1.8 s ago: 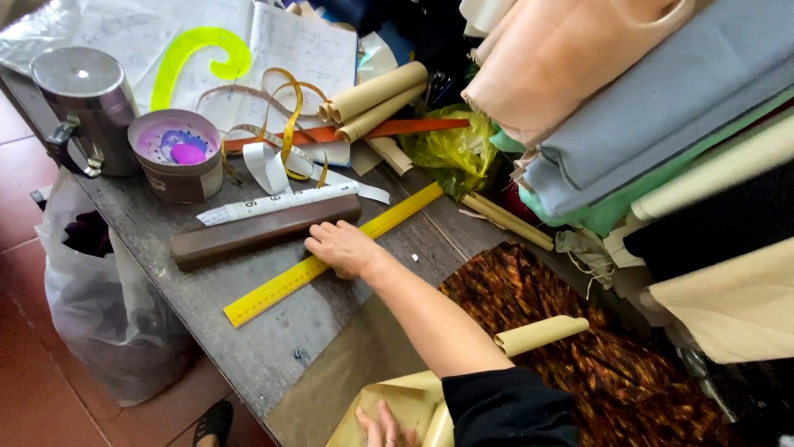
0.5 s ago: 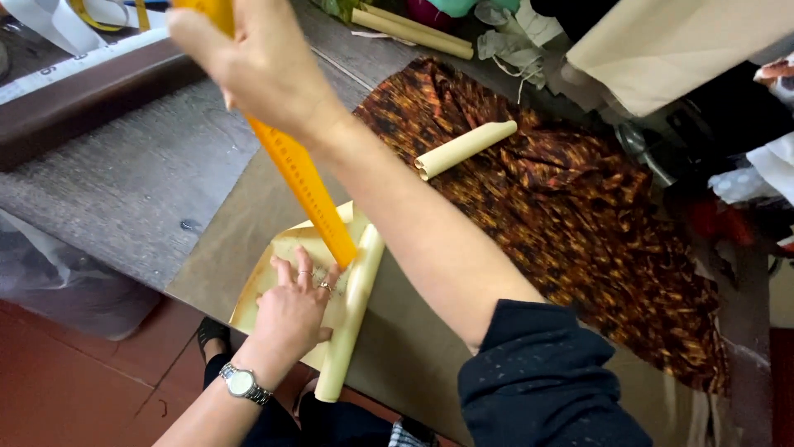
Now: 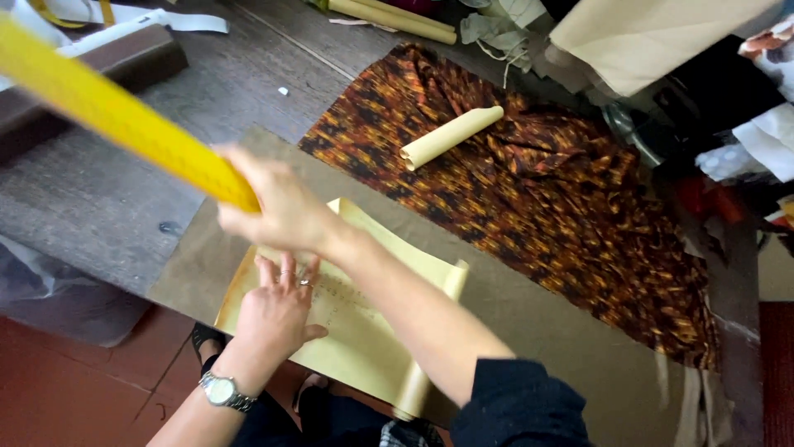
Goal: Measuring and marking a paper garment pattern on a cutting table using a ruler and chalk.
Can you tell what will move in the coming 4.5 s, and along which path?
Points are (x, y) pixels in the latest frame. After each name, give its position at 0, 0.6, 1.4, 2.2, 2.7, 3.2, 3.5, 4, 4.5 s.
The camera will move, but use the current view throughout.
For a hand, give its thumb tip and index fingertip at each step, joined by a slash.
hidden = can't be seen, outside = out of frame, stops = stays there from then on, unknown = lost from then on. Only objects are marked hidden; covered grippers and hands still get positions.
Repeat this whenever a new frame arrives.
yellow straight ruler: (230, 186) (377, 309) (418, 321) (386, 314) (398, 315) (397, 317) (401, 317) (390, 312) (410, 317)
cream paper garment pattern: (354, 310) (383, 308) (388, 324) (396, 327) (408, 328) (406, 332) (407, 332) (400, 328) (410, 330)
left hand: (326, 339)/(311, 269) (320, 342)/(307, 254) (312, 340)/(281, 265) (297, 332)/(308, 258) (301, 331)/(318, 259) (311, 332)/(311, 301) (315, 333)/(319, 298) (301, 327)/(308, 300) (321, 334)/(330, 297)
right hand: (219, 214)/(206, 157) (341, 311)/(344, 277) (379, 312)/(389, 285) (555, 431)/(579, 417) (566, 438)/(566, 432) outside outside outside outside

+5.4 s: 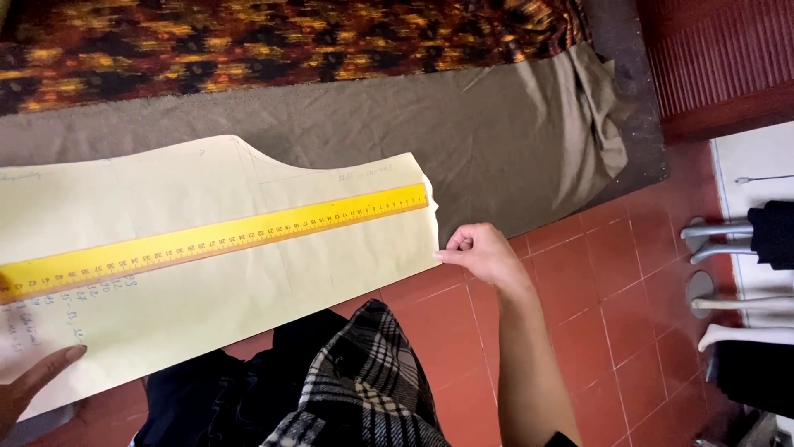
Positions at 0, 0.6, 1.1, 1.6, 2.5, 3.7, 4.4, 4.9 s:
yellow straight ruler: (201, 242) (201, 242) (205, 240) (195, 240) (257, 230) (257, 230) (257, 230) (207, 251)
cream paper garment pattern: (201, 261) (200, 261) (205, 258) (193, 259) (213, 257) (221, 262) (221, 261) (177, 267)
left hand: (69, 381)/(85, 338) (80, 351)/(15, 280) (86, 348)/(59, 311) (79, 352)/outside outside outside outside (1, 419)/outside
right hand: (436, 256)/(453, 258) (441, 258)/(448, 259) (440, 255)/(445, 262) (440, 255)/(447, 258) (424, 252)/(442, 246) (421, 252)/(442, 249) (420, 253)/(440, 249) (412, 258)/(429, 218)

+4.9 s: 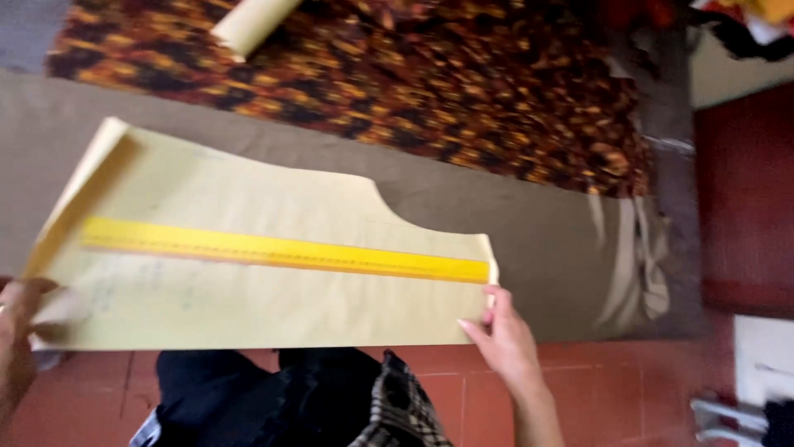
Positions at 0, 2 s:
left hand: (61, 337)/(55, 287) (96, 283)/(144, 234)

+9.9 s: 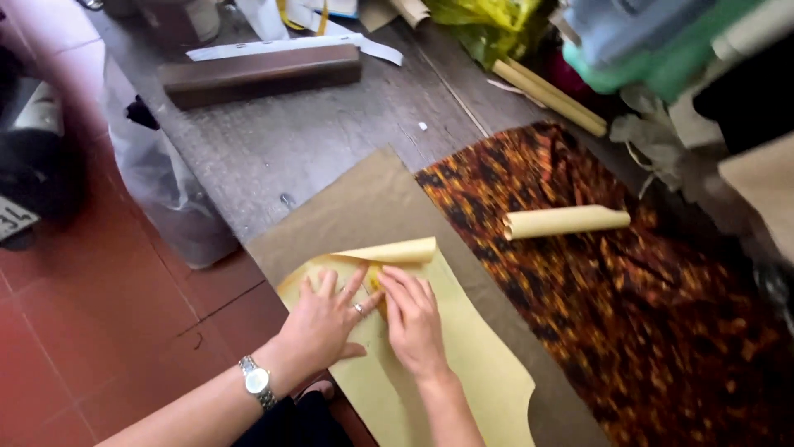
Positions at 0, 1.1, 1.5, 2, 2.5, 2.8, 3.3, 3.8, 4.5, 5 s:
yellow straight ruler: (399, 341) (365, 286) stops
cream paper garment pattern: (428, 366) (416, 315) (412, 311) (412, 320) (410, 316) (411, 318) (406, 320) (395, 319) (398, 326) (403, 333)
small white chalk piece: (422, 125) (422, 125) (422, 125) (422, 125) (422, 125) (422, 125) (422, 125) (422, 125) (316, 199) hidden
left hand: (365, 357)/(383, 289) (341, 337)/(353, 285) (338, 340)/(351, 282) (340, 340)/(353, 278) (335, 347)/(349, 282) (334, 347)/(348, 284) (335, 350)/(353, 282) (337, 314)/(355, 284) (341, 311)/(352, 283) (334, 318)/(351, 297)
right hand: (390, 293)/(378, 274) (369, 253)/(370, 231) (359, 236)/(371, 214) (365, 223)/(384, 192) (362, 221)/(392, 188) (366, 221)/(389, 192) (379, 212)/(402, 179) (438, 132)/(437, 132) (313, 199)/(319, 198) (281, 255)/(283, 261)

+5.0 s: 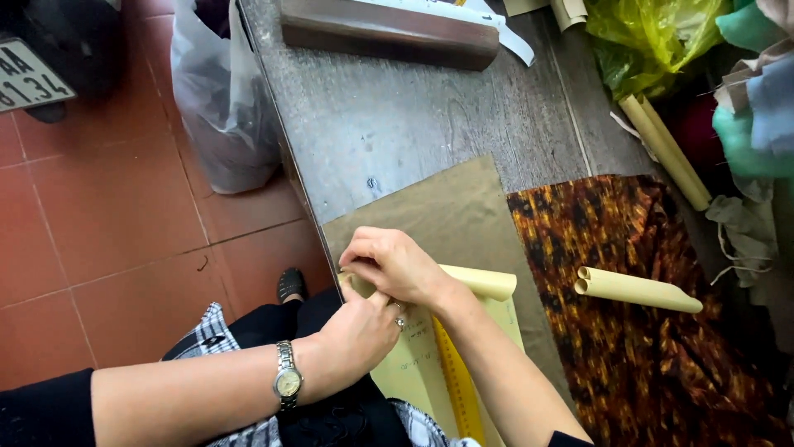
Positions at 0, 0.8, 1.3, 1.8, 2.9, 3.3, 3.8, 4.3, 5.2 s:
left hand: (372, 333)/(393, 313) (375, 329)/(392, 312) (377, 333)/(388, 315) (372, 326)/(400, 301) (368, 324)/(389, 305) (370, 323)/(402, 296) (372, 327)/(386, 311) (391, 323)/(417, 285) (390, 321)/(420, 288)
right hand: (346, 263)/(346, 269) (345, 268)/(352, 272) (343, 270)/(352, 273) (359, 260)/(370, 268) (374, 255)/(382, 262) (373, 255)/(383, 263) (425, 306)/(428, 312) (409, 254)/(411, 255) (411, 248)/(418, 251)

